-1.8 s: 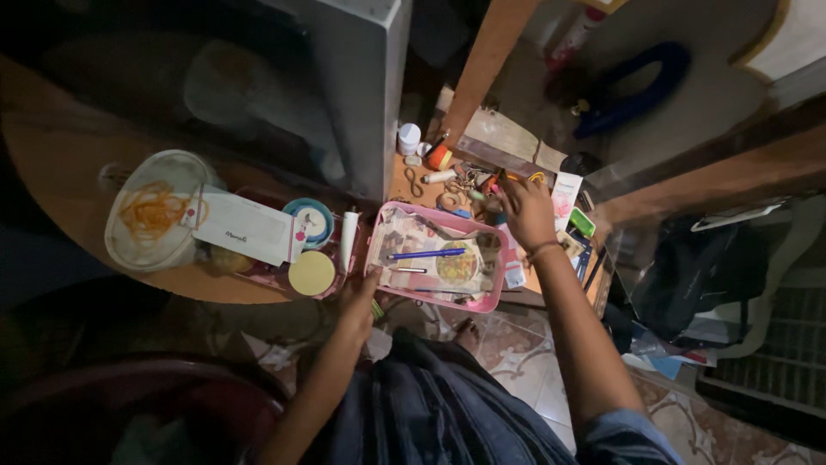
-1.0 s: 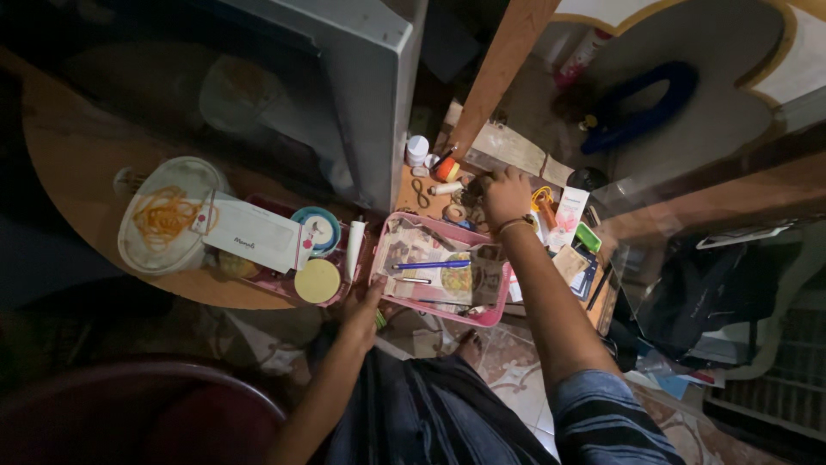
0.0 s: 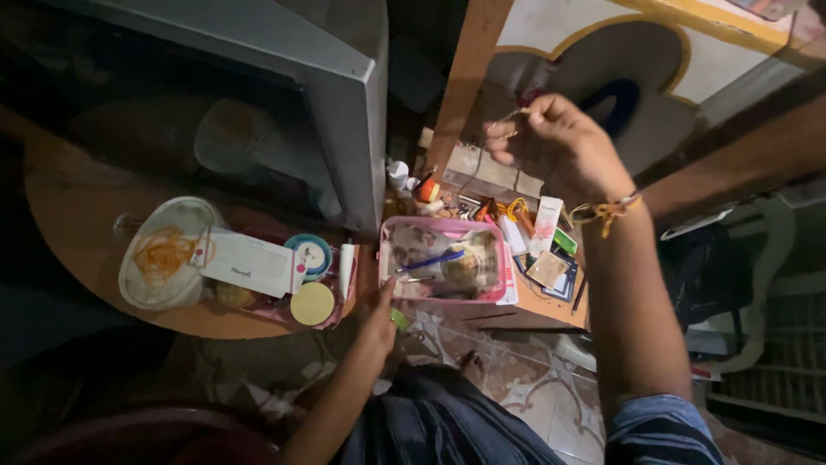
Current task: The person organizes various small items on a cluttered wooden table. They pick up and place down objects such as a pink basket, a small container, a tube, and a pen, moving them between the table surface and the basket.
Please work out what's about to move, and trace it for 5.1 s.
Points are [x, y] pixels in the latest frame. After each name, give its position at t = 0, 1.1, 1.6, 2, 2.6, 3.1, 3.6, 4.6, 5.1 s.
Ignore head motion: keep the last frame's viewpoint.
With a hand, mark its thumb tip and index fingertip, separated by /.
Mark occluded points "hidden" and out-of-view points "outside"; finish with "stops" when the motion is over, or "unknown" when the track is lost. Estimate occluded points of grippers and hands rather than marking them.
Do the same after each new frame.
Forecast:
thin gold chain: [497, 133] [504, 105] [544, 129] [454, 189] [443, 203] [458, 201] [452, 216] [469, 204] [436, 252]
bunch of green bangles: [398, 319] hidden [361, 180] [335, 166] [349, 157] [405, 162] [372, 198] [390, 273] [387, 280]
left hand: [391, 283]/[391, 281] [389, 322]/[382, 301] [425, 194]/[425, 181] [405, 168]/[400, 150] [413, 162]/[418, 145] [461, 191]/[482, 164] [434, 224]/[452, 192] [425, 280]/[415, 237] [412, 270]/[425, 273]
right hand: [536, 112]/[533, 116] [643, 22]/[619, 33] [666, 102]/[647, 88] [519, 206]/[506, 200] [474, 231]/[467, 233] [427, 258]/[447, 196] [426, 260]/[413, 235] [492, 174]/[481, 221] [486, 199]/[475, 228]

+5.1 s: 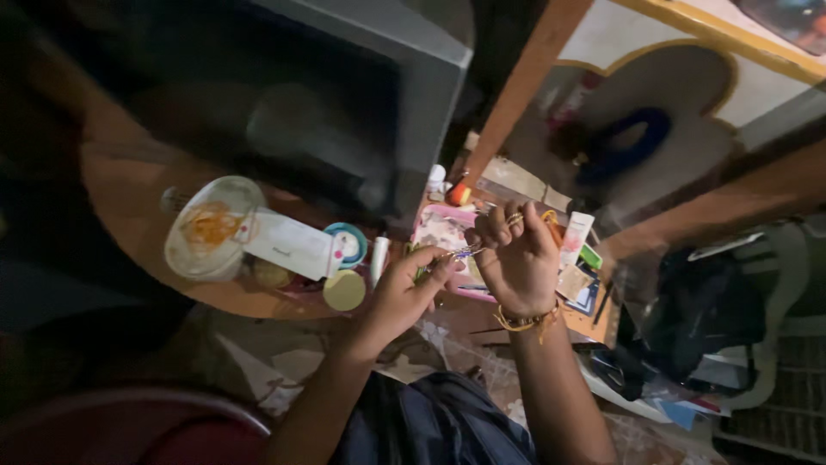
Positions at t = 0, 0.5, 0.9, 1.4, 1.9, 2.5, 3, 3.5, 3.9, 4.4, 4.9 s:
pink plastic basket: [454, 251] [454, 251] [454, 251] [454, 251] [454, 251] [454, 251] [454, 251] [457, 270] [462, 308] [456, 321] [464, 309]
thin gold chain: [475, 251] [376, 262] [409, 273] [445, 286] [478, 297] hidden hidden hidden hidden hidden hidden
bunch of green bangles: [423, 274] [305, 254] [148, 195] [277, 208] [372, 277] [460, 341] [453, 366] [433, 335] [420, 370] [412, 381] [426, 370]
pink and white tube with teal cap: [535, 295] [535, 295] [535, 295] [535, 295] [535, 295] [535, 295] [535, 295] [535, 295] [535, 295] [532, 285] [562, 278]
left hand: [450, 265]/[460, 271] [366, 268]/[359, 263] [211, 193]/[213, 196] [318, 227]/[324, 207] [434, 296]/[450, 293] [466, 317]/[479, 310] [457, 335]/[465, 328] [435, 300]/[433, 300] [430, 338]/[434, 335] [428, 348]/[427, 344] [436, 333]/[433, 331]
right hand: [530, 204]/[518, 229] [376, 257]/[349, 260] [301, 270]/[287, 246] [413, 296]/[402, 281] [519, 312]/[513, 303] [534, 297]/[543, 282] [568, 266]/[569, 258] [576, 292]/[576, 285] [560, 307]/[566, 303] [530, 307]/[546, 308] [557, 303]/[556, 295]

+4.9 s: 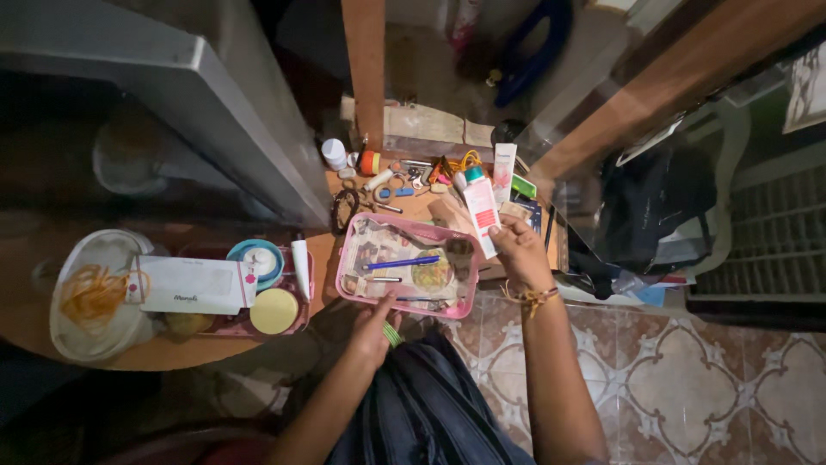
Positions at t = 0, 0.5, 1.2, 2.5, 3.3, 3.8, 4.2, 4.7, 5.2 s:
pink plastic basket: [408, 265] [410, 260] [410, 263] [399, 288] [390, 282] [392, 287] [390, 285] [386, 282] [384, 281]
bunch of green bangles: [391, 335] [396, 331] [393, 331] [380, 355] [381, 349] [376, 353] [377, 351] stops
pink and white tube with teal cap: [481, 209] [414, 239] [413, 268] [413, 268] [399, 254] [439, 192] [447, 196] stops
pink and white tube with teal cap: [503, 172] [503, 172] [503, 172] [424, 196] stops
bunch of dark bracelets: [345, 208] [345, 208] [345, 208] [345, 208] [345, 208] [345, 208] [345, 208] [355, 208] [364, 179]
left hand: [390, 297]/[388, 295] [397, 297]/[393, 295] [394, 296]/[388, 291] [383, 325]/[380, 316] [380, 320]/[379, 318] [377, 323]/[372, 317] [375, 322]/[374, 317] [373, 318]/[373, 314] [372, 316]/[372, 313]
right hand: [495, 230]/[493, 222] [438, 257]/[432, 245] [489, 205]/[495, 197] [461, 213]/[451, 197] [416, 256]/[404, 242] [453, 191]/[447, 168] [378, 222]/[370, 207] [366, 227]/[361, 211] [378, 183]/[368, 160]

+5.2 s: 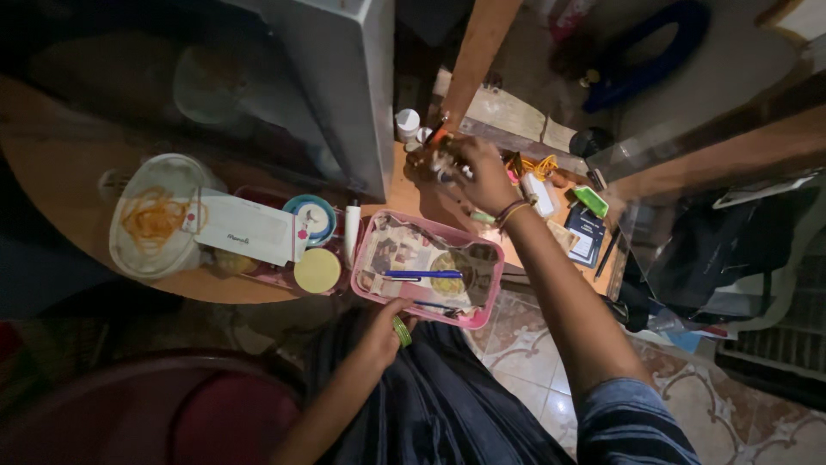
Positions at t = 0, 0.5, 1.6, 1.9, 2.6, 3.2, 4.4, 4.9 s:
pink plastic basket: [427, 270] [423, 262] [445, 252] [446, 252] [448, 249] [446, 247] [443, 239] [444, 235]
bunch of green bangles: [401, 331] [401, 328] [421, 315] [422, 315] [422, 312] [420, 312] [418, 305] [418, 299]
dark blue and white packet: [583, 236] [583, 236] [583, 236] [589, 235] [574, 238] [416, 237] [414, 232] [415, 228]
small brown cylinder: [559, 180] [559, 180] [559, 180] [559, 180] [559, 180] [559, 180] [556, 169] [470, 229]
left hand: [406, 301]/[406, 298] [405, 299]/[408, 298] [423, 278]/[424, 272] [425, 278]/[424, 272] [427, 277]/[426, 270] [427, 275]/[423, 270] [422, 266]/[418, 260] [425, 263]/[422, 261]
right hand: [451, 173]/[448, 147] [428, 188]/[432, 163] [605, 265]/[617, 271] [581, 246]/[624, 252] [605, 248]/[601, 247] [428, 241]/[438, 230] [560, 173]/[565, 164] [489, 230]/[493, 207]

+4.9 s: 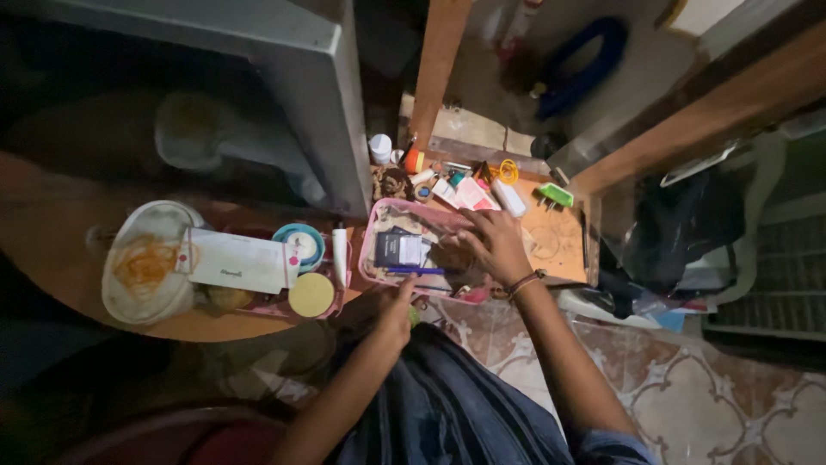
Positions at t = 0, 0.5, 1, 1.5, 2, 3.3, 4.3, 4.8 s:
bunch of green bangles: [412, 315] [409, 318] hidden hidden hidden [370, 288] [373, 273] [371, 273]
small brown cylinder: [450, 242] [443, 261] [435, 240] [440, 240] hidden [442, 247] [445, 247] hidden
left hand: [413, 279]/[410, 279] [413, 277]/[411, 270] [399, 264]/[399, 276] [406, 259]/[403, 270] [405, 259]/[402, 264] [427, 280]/[405, 283] [402, 286]/[402, 285] [401, 290]/[399, 286]
right hand: [468, 235]/[468, 214] [457, 243]/[463, 215] [459, 228]/[459, 198] [459, 231]/[464, 201] [453, 234]/[461, 201] [467, 234]/[464, 202] [465, 216]/[457, 199] [430, 176]/[424, 164]

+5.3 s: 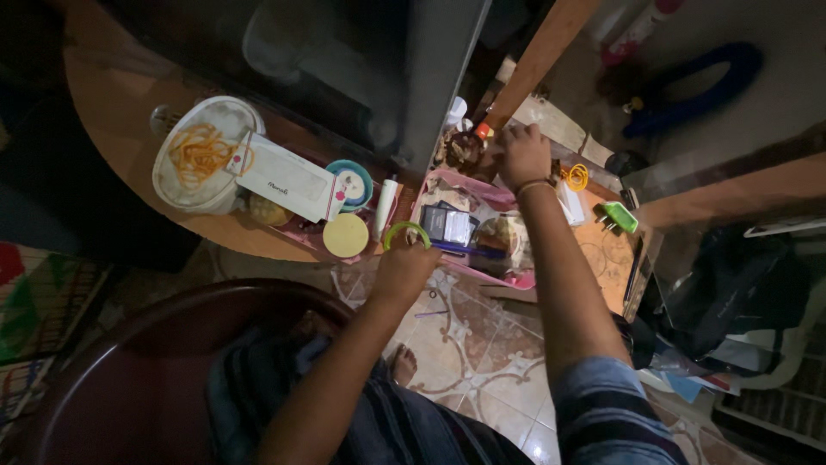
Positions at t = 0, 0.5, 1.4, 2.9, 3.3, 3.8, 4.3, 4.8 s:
pink plastic basket: [472, 227] [470, 228] [473, 236] [470, 247] stops
bunch of green bangles: [407, 239] [403, 239] [400, 248] [392, 252] stops
pink and white tube with teal cap: [550, 202] [550, 202] [550, 202] [547, 205] [605, 173] [542, 191] [524, 191] [627, 254]
pink and white tube with teal cap: [525, 200] [525, 200] [525, 200] [525, 200] [525, 200] [525, 200] [537, 206] [637, 266]
dark blue and white packet: [448, 225] [447, 225] [445, 235] [438, 242] stops
small white cylindrical container: [510, 186] [525, 203] [545, 259] [470, 237] [472, 243] stops
left hand: [435, 259]/[431, 258] [429, 259]/[429, 261] [425, 272]/[425, 271] [420, 275]/[419, 274] stops
right hand: [488, 157]/[498, 138] [528, 216]/[524, 184] [560, 244]/[538, 241] [553, 237]/[564, 224] [599, 206]/[596, 207] [563, 210]/[571, 210] [541, 218]/[543, 212] [620, 286]/[630, 282]

